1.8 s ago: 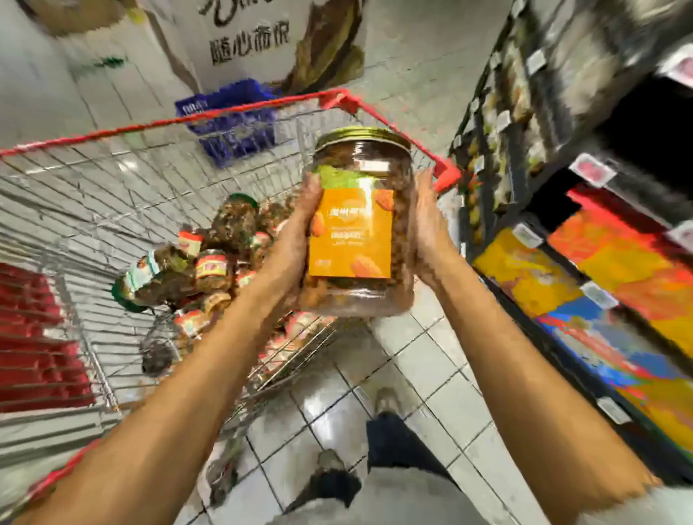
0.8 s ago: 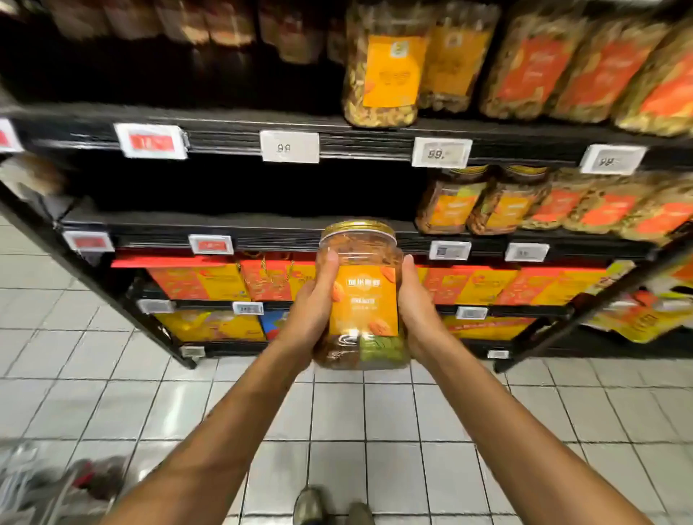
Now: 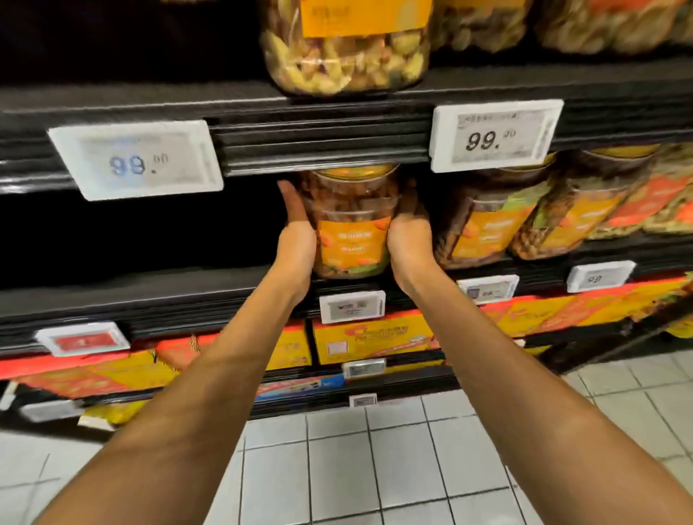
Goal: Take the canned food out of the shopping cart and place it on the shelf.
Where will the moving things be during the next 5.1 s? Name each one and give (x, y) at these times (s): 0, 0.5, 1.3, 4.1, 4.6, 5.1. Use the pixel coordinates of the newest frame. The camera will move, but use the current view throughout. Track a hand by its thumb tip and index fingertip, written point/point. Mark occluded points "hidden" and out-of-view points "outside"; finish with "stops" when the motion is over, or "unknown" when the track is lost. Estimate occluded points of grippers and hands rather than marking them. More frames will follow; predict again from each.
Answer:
gold-lidded almond jar with orange label: (351, 220) (394, 221) (389, 245) stops
left hand: (286, 178)/(328, 198) (327, 186)/(370, 219) unknown
right hand: (404, 189)/(382, 202) (442, 251)/(443, 232) outside unknown

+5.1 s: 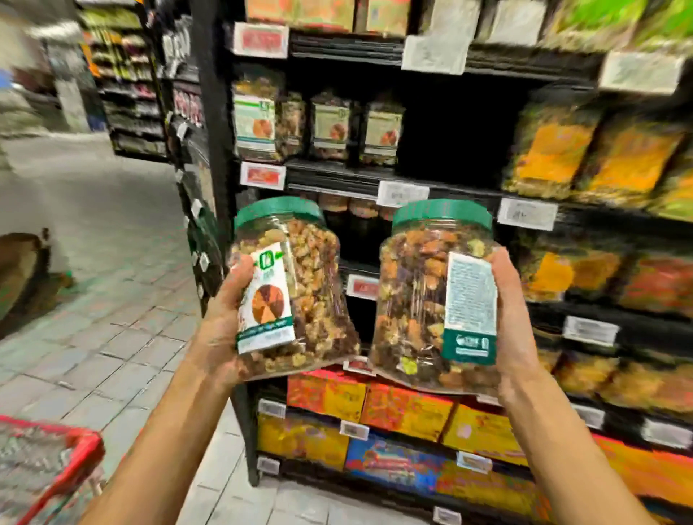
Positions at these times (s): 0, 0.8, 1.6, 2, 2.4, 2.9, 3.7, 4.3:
green-lidded mixed nut jar: (290, 288) (304, 143) (330, 124) (313, 120) (312, 120) (312, 120) hidden hidden
green-lidded mixed nut jar: (439, 297) (368, 149) (385, 129) (367, 126) (363, 124) (349, 126) hidden hidden
left hand: (257, 265)/(296, 261) (300, 116)/(315, 136) (325, 118)/(315, 122) (301, 132)/(286, 114) (313, 154)/(310, 133) (273, 212)/(279, 204) unknown
right hand: (490, 255)/(451, 269) (396, 115)/(367, 130) (403, 114)/(394, 125) (377, 116)/(377, 119) (378, 126)/(389, 119) (322, 202)/(318, 201) outside outside

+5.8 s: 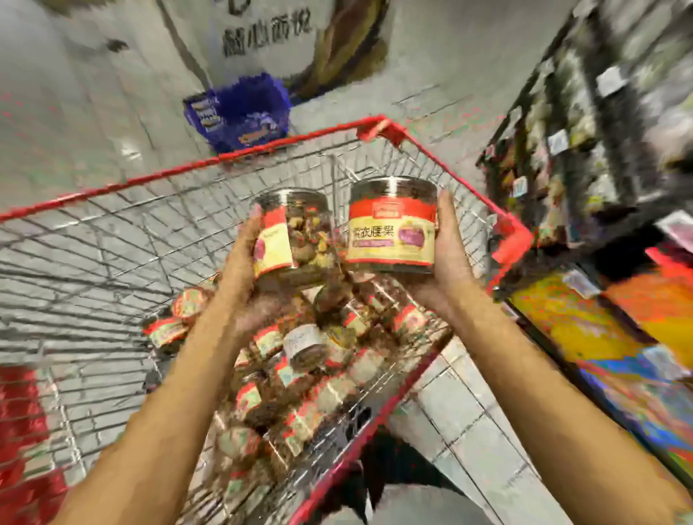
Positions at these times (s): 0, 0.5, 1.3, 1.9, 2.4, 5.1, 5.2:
small cashew jar with red and yellow label: (295, 238) outside outside outside stops
small cashew jar with red and yellow label: (392, 225) outside outside outside outside hidden hidden
tall almond jar with white label: (301, 333) hidden hidden hidden hidden (262, 345) (246, 342)
left hand: (262, 209)/(308, 232) outside outside outside outside (225, 312)/(254, 320) (211, 319)/(251, 319)
right hand: (439, 191)/(370, 213) outside outside outside outside (275, 275)/(275, 298) (291, 258)/(296, 268)

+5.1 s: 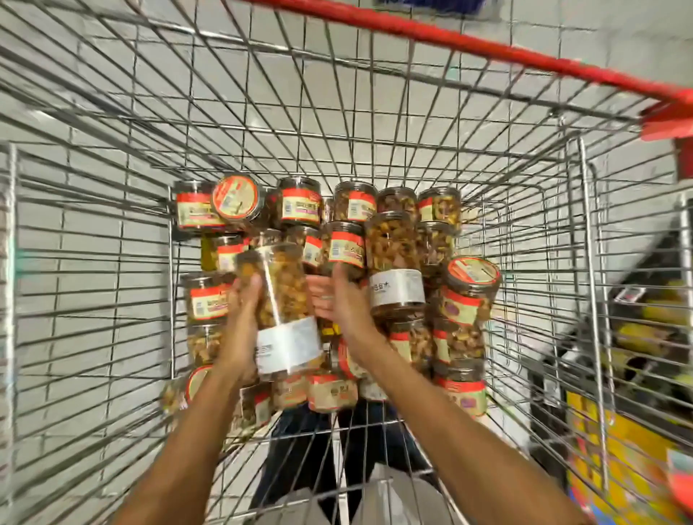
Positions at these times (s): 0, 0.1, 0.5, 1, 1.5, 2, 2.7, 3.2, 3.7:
tall almond jar with white label: (280, 311) (265, 295) (277, 301) (521, 432) hidden hidden hidden hidden hidden
left hand: (253, 269)/(286, 283) (231, 265)/(283, 282) (254, 267)/(297, 284) (546, 335)/(636, 463) unknown
right hand: (343, 254)/(326, 280) (378, 240)/(375, 249) (359, 267)/(411, 261) unknown

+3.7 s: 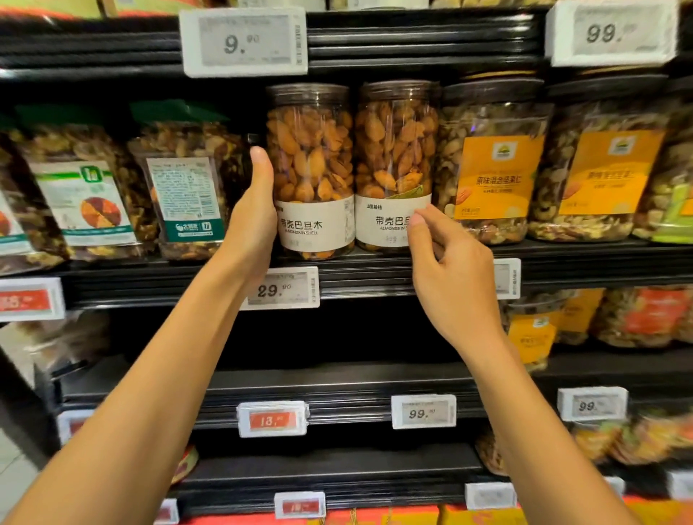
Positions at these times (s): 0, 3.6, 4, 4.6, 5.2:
small cashew jar with red and yellow label: hidden hidden hidden outside (214, 458)
small cashew jar with red and yellow label: hidden hidden hidden outside (280, 440)

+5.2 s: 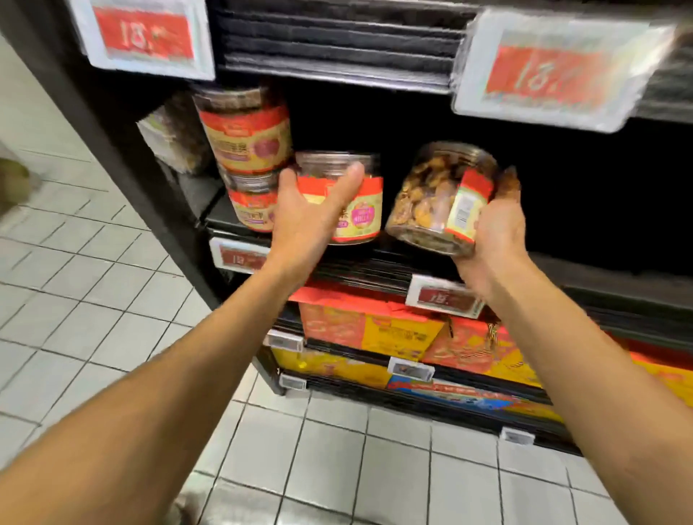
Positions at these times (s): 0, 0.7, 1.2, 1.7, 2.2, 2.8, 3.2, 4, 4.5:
small cashew jar with red and yellow label: (442, 199) (435, 184) (364, 140) (346, 139) (340, 140) (340, 140) (340, 140) hidden hidden
left hand: (358, 173)/(325, 173) (367, 178)/(391, 155) (305, 144)/(329, 140) (298, 172)/(308, 153) (305, 177)/(303, 153) (241, 240)/(257, 234) unknown
right hand: (501, 173)/(451, 181) (503, 136)/(448, 147) (438, 112)/(393, 120) (412, 159)/(387, 158) (400, 174)/(364, 172) (398, 228)/(375, 224) unknown

